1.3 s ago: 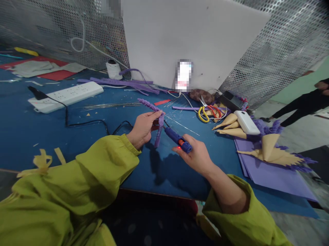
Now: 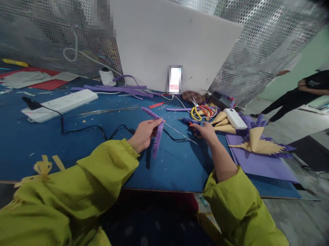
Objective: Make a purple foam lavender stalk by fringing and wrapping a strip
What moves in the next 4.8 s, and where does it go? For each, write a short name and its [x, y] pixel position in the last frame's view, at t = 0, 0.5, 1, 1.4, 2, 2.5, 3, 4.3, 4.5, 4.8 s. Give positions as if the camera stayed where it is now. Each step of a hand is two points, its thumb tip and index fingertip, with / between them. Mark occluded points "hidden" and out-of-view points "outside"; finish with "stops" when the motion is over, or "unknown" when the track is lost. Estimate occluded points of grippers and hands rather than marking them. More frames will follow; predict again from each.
purple foam lavender stalk: [160, 120] [172, 133] [175, 134] [178, 135] [177, 137] [176, 138] [176, 137] [175, 136] [175, 133] [176, 133]
left hand: [164, 119]/[164, 121] [179, 136]/[178, 139] [180, 140]/[178, 143] [178, 140]/[178, 145] [178, 144]/[177, 148] [177, 146]/[177, 149] [178, 146]/[179, 147] [180, 141]/[177, 145] [179, 137]/[177, 141] [180, 138]/[178, 141]
right hand: [192, 124]/[194, 126] [178, 131]/[173, 133] [177, 134]/[174, 132] [178, 134]/[174, 132] [176, 136]/[176, 137] [172, 139]/[177, 139] [170, 137]/[179, 138] [175, 132]/[177, 136] [177, 134]/[175, 131] [178, 134]/[176, 132]

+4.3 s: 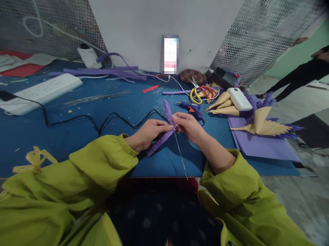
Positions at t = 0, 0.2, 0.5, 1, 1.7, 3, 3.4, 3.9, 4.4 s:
right hand: [170, 117]/[173, 122] [173, 120]/[171, 117] [173, 119]/[172, 118] [173, 120]/[170, 119] [172, 123]/[169, 122] [170, 119]/[167, 118] [169, 122]/[171, 121] stops

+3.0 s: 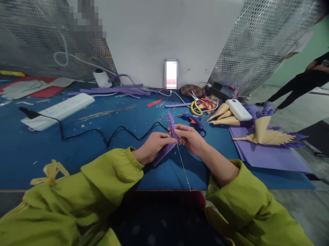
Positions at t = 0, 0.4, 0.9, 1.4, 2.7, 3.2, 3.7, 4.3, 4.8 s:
right hand: [173, 131]/[171, 130] [172, 134]/[174, 133] [173, 132]/[173, 132] [175, 135]/[173, 131] [172, 135]/[177, 134] [174, 131]/[175, 132] [174, 132]/[175, 133] [172, 133]/[176, 134] [175, 133]/[172, 130]

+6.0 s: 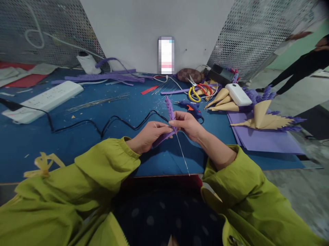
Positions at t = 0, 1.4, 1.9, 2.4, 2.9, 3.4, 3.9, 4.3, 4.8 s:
purple foam lavender stalk: [173, 122] [162, 110] [160, 113] [161, 114] [161, 112] [161, 113] [160, 112] [160, 114] [162, 110]
left hand: [174, 130]/[174, 135] [165, 112]/[167, 118] [169, 117]/[165, 119] [169, 116]/[165, 119] [168, 113]/[166, 118] [169, 116]/[167, 116] [165, 110]/[165, 112] [155, 101]/[156, 104] [149, 95]/[151, 104]
right hand: [168, 123]/[173, 122] [167, 124]/[168, 127] [166, 126]/[167, 128] [166, 126]/[167, 128] [166, 126]/[168, 128] [166, 126]/[168, 128] [167, 125]/[167, 128] [167, 125]/[168, 129] [171, 121]/[170, 126]

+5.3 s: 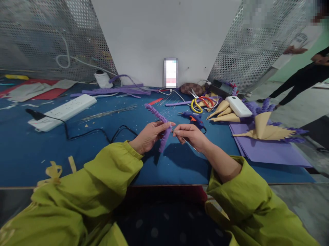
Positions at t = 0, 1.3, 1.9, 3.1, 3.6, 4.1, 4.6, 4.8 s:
purple foam lavender stalk: [166, 122] [165, 125] [161, 120] [153, 113] stops
blue hot glue gun: [194, 118] [196, 118] [201, 104] [180, 123] stops
left hand: [173, 124]/[174, 125] [172, 126]/[172, 129] [167, 120]/[167, 123] [160, 112]/[161, 115] stops
right hand: [175, 132]/[175, 136] [193, 117]/[197, 123] [201, 108]/[196, 110] [177, 130]/[180, 130] stops

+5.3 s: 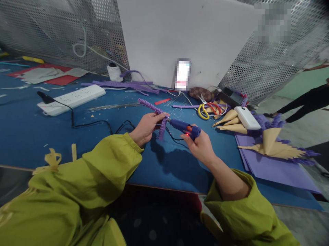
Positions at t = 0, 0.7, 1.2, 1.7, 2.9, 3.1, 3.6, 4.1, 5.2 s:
purple foam lavender stalk: [162, 113] [162, 113] [161, 113] [161, 113] [150, 107] [158, 112] [172, 125] [180, 134] [183, 137]
blue hot glue gun: [186, 128] [184, 129] [183, 130] [183, 131] [191, 127] [195, 126] [197, 124] stops
left hand: [169, 113]/[169, 116] [169, 113]/[169, 115] [168, 112]/[168, 115] [167, 112]/[168, 115] [156, 105]/[155, 106] [163, 110]/[164, 112] [180, 128]/[181, 130] [187, 146]/[188, 146] [184, 148]/[182, 151]
right hand: [182, 134]/[187, 136] [180, 135]/[185, 137] [179, 136]/[185, 138] [179, 137]/[186, 139] [189, 123]/[186, 131] [191, 123]/[191, 127] [201, 121]/[203, 118] [180, 137]/[177, 135] [181, 140]/[181, 138]

